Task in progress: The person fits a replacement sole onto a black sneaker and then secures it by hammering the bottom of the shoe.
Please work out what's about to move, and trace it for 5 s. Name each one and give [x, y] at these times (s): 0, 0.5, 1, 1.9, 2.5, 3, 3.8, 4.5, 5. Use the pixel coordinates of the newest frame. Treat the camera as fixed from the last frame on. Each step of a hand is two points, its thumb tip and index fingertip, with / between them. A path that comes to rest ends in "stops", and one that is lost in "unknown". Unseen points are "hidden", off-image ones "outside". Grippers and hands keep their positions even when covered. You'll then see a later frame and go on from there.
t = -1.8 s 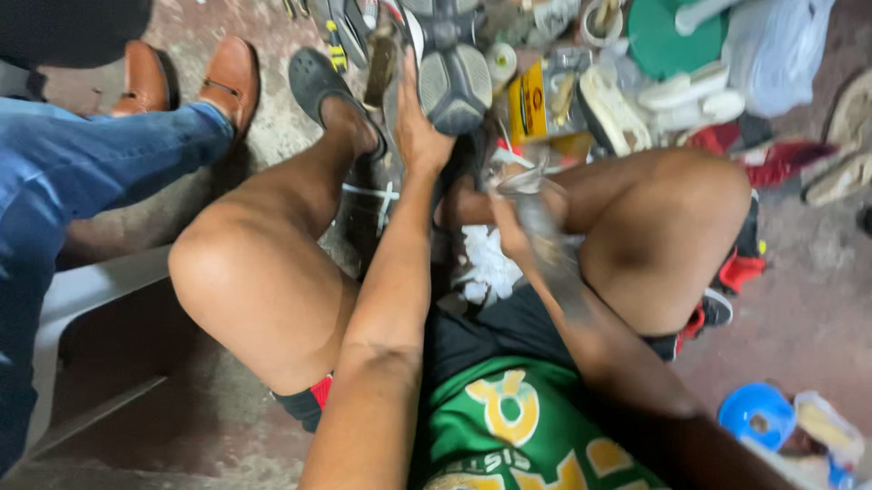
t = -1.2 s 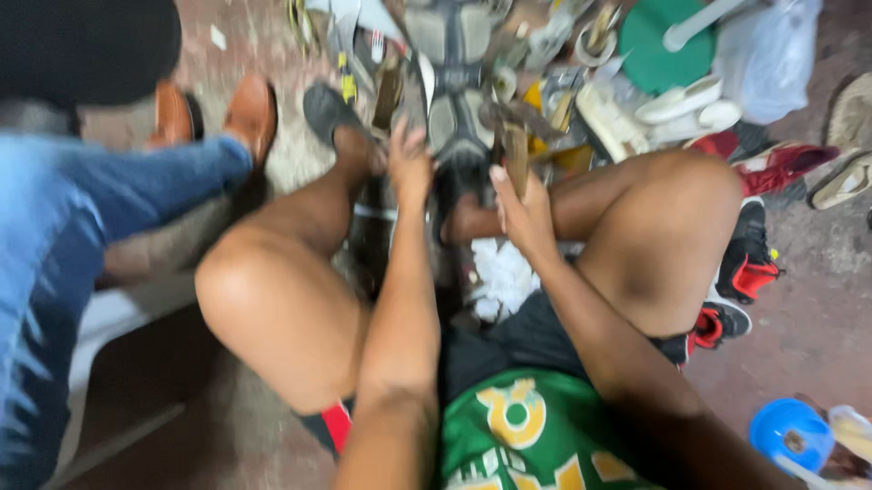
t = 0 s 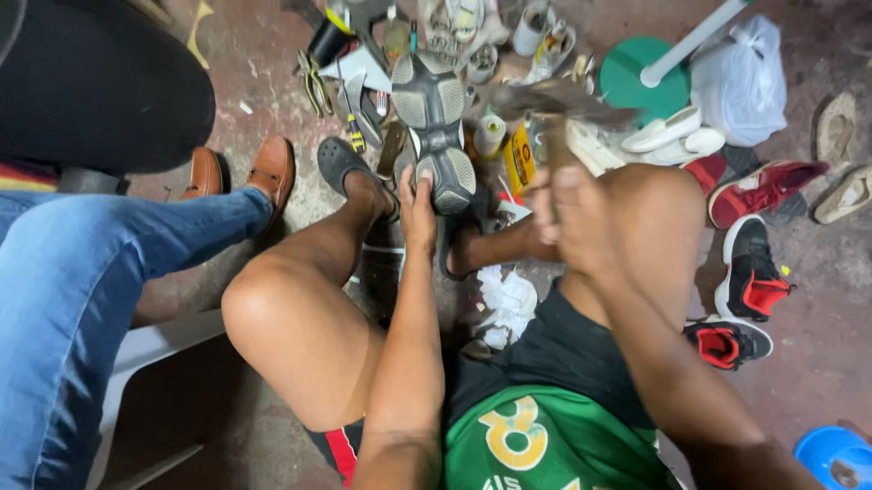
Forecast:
black sneaker with white midsole: [432, 132] [444, 126] [456, 192] [458, 202] [454, 199] [463, 198] [469, 202] [469, 203] [491, 216]
wooden-handled hammer: [556, 133] [677, 128] [633, 89] [499, 183] [504, 196] [492, 139] [476, 139] [485, 137] [485, 139]
left hand: [426, 172]/[407, 161] [477, 128]/[424, 72] [488, 225]/[456, 172] [486, 226]/[420, 188] [493, 212]/[410, 180] [500, 209]/[420, 176] [489, 216]/[444, 177] [479, 201]/[452, 174] [489, 213]/[462, 193]
right hand: [564, 171]/[543, 188] [678, 175]/[635, 186] [636, 141]/[606, 137] [502, 215]/[515, 202] [508, 223]/[519, 217] [518, 149]/[523, 166] [473, 186]/[485, 170] [476, 191]/[484, 165] [494, 146]/[516, 150]

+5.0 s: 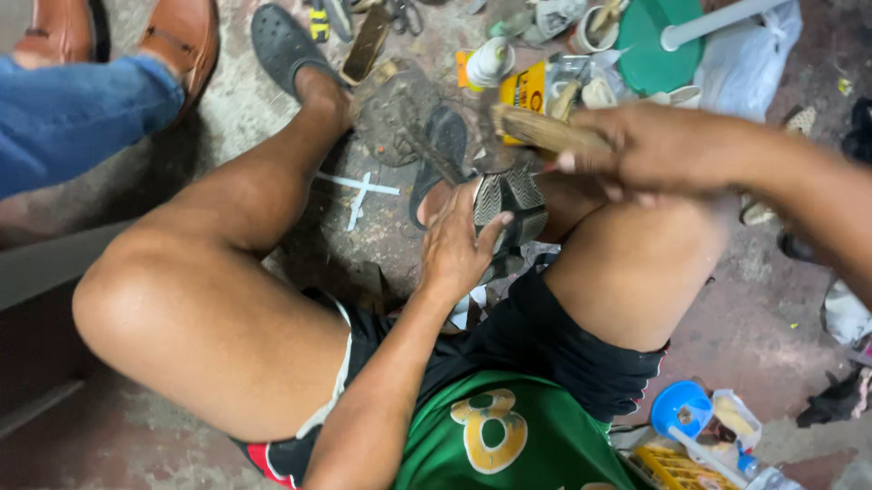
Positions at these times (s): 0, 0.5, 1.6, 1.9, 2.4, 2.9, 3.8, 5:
black sneaker with white midsole: [507, 218] [503, 229] [485, 237] [486, 205] [486, 132] [481, 102] [491, 80] [486, 46]
wooden-handled hammer: [538, 131] [530, 131] [561, 120] [621, 101] hidden hidden outside [599, 2]
left hand: [506, 215]/[478, 179] [501, 231]/[482, 193] [490, 232]/[473, 192] [486, 194]/[474, 146] [494, 80]/[497, 47] [495, 65]/[464, 43] [509, 83]/[451, 62] [502, 147]/[437, 69]
right hand: [551, 149]/[573, 156] [549, 163]/[562, 157] [569, 183]/[569, 191] [604, 150]/[602, 133] [712, 20]/[713, 7] outside/[625, 1] [551, 33]/[571, 20] [609, 37]/[600, 48]

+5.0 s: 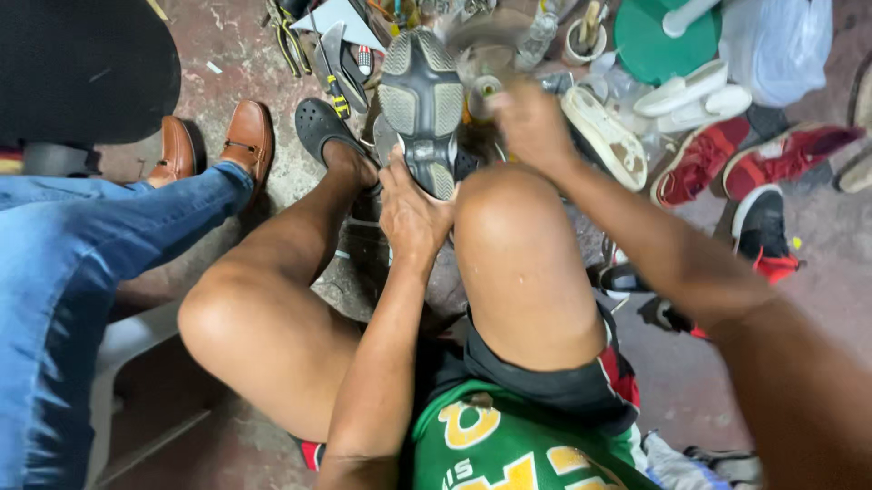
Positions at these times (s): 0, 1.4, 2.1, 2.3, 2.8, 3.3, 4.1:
black sneaker with white midsole: [424, 116] [423, 97] [421, 103] [422, 98] [417, 93] [417, 112] [417, 112]
wooden-handled hammer: [493, 61] [483, 107] [556, 80] [554, 117] [453, 111] [706, 113] [552, 228]
left hand: [459, 186]/[390, 143] [462, 178]/[388, 142] [461, 172]/[387, 134] [458, 171]/[388, 134] [456, 164]/[383, 127] [414, 135]/[359, 108] [425, 166]/[360, 95]
right hand: [509, 83]/[511, 90] [482, 117]/[488, 120] [559, 116]/[543, 133] [531, 132]/[521, 153] [473, 132]/[478, 123] [605, 170]/[594, 133] [495, 226]/[504, 239]

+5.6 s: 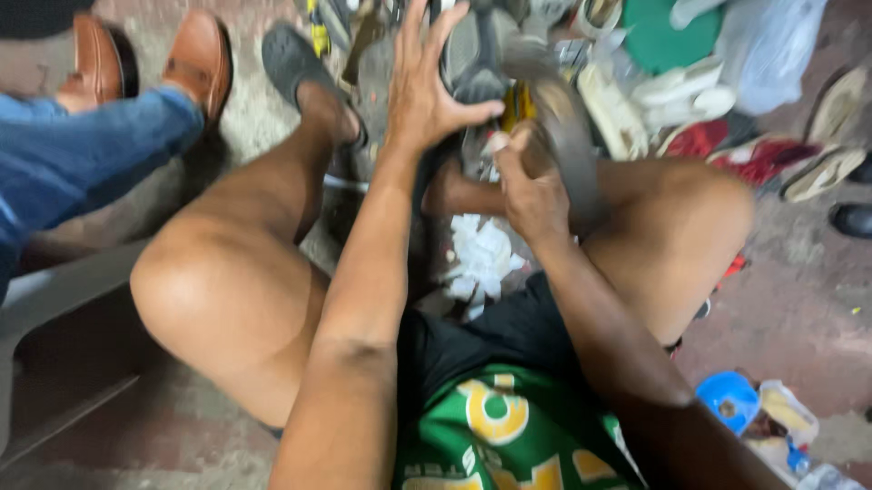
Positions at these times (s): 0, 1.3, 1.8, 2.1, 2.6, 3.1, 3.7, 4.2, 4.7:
black sneaker with white midsole: [474, 54] [469, 51] [490, 33] [501, 40] [481, 23] [481, 12] [483, 15] [484, 26] [499, 37]
wooden-handled hammer: [548, 129] [540, 114] [543, 112] [546, 130] [533, 165] [490, 108] [515, 137] [675, 245] [644, 205]
left hand: [493, 115]/[458, 12] [437, 98]/[423, 61] [442, 64]/[430, 25] [478, 127]/[438, 38] [490, 103]/[456, 8] [491, 75]/outside [484, 118]/[445, 17] [407, 57]/[436, 68] [435, 68]/[452, 77]
right hand: [496, 154]/[495, 158] [519, 162]/[504, 164] [530, 141]/[511, 157] [518, 149]/[522, 166] [505, 178]/[512, 181] [468, 135]/[478, 129] [484, 148]/[493, 160] [609, 243]/[619, 263] [593, 216]/[594, 240]

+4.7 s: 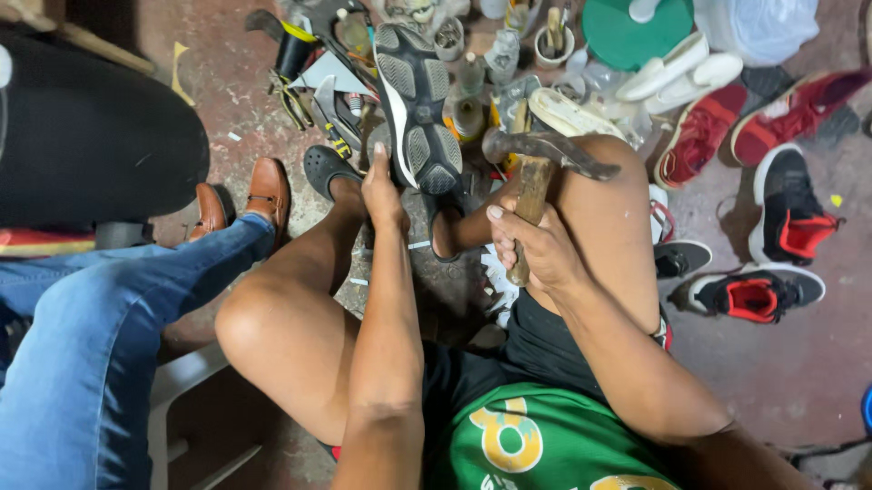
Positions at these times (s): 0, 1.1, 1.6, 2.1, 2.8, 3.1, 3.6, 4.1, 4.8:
black sneaker with white midsole: [416, 109] outside [418, 134] [376, 248] [394, 295] [439, 303] [428, 294] [410, 301] [399, 306]
wooden-handled hammer: [533, 188] [531, 180] [518, 189] [481, 246] [486, 263] [527, 205] [576, 233] [573, 319] [511, 326]
left hand: [378, 151]/[397, 150] outside [409, 191]/[410, 163] [396, 372]/[362, 339] [462, 417]/[424, 379] [462, 405]/[442, 383] [455, 367]/[445, 350] [441, 352]/[412, 386] [440, 356]/[421, 410]
right hand: [494, 212]/[510, 230] [497, 206]/[506, 226] [522, 191]/[476, 201] [463, 304]/[473, 284] [497, 341]/[468, 293] [490, 301]/[481, 233] [549, 274]/[547, 266] [540, 334]/[533, 311] [493, 346]/[484, 328]

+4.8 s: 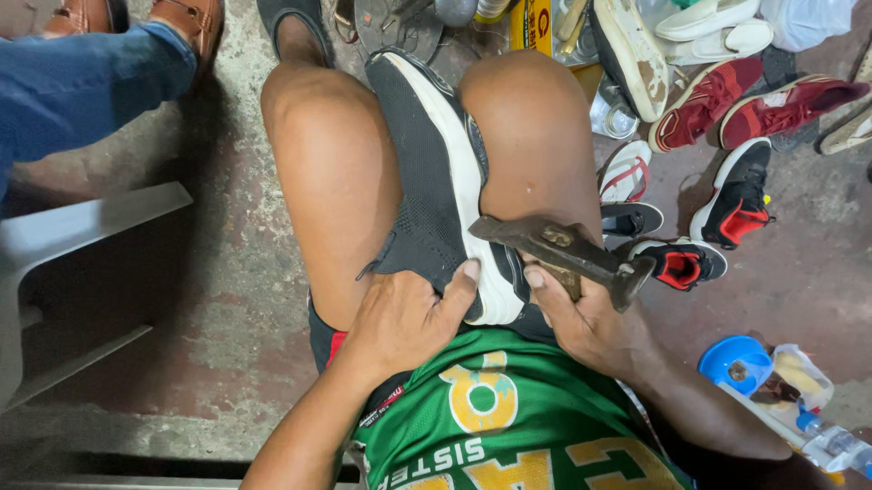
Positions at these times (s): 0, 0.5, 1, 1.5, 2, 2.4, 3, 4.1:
black sneaker with white midsole: [436, 197] [446, 188] [348, 129] [309, 107] [344, 86] [364, 74] [356, 70] [305, 49]
wooden-handled hammer: [561, 261] [599, 223] [797, 219] [591, 233] [594, 234] [600, 228] [628, 203] [679, 195]
left hand: [470, 272]/[422, 322] [468, 258]/[440, 304] [359, 150]/[328, 89] [249, 108]/[252, 134] [299, 77]/[307, 148] [343, 73]/[326, 151] [341, 77]/[328, 134] [288, 83]/[266, 91]
right hand: [534, 277]/[524, 254] [573, 223]/[553, 210] [781, 205]/[789, 184] [591, 218]/[587, 211] [599, 214]/[599, 208] [636, 212]/[613, 202] [628, 210]/[633, 210] [652, 239]/[657, 234]

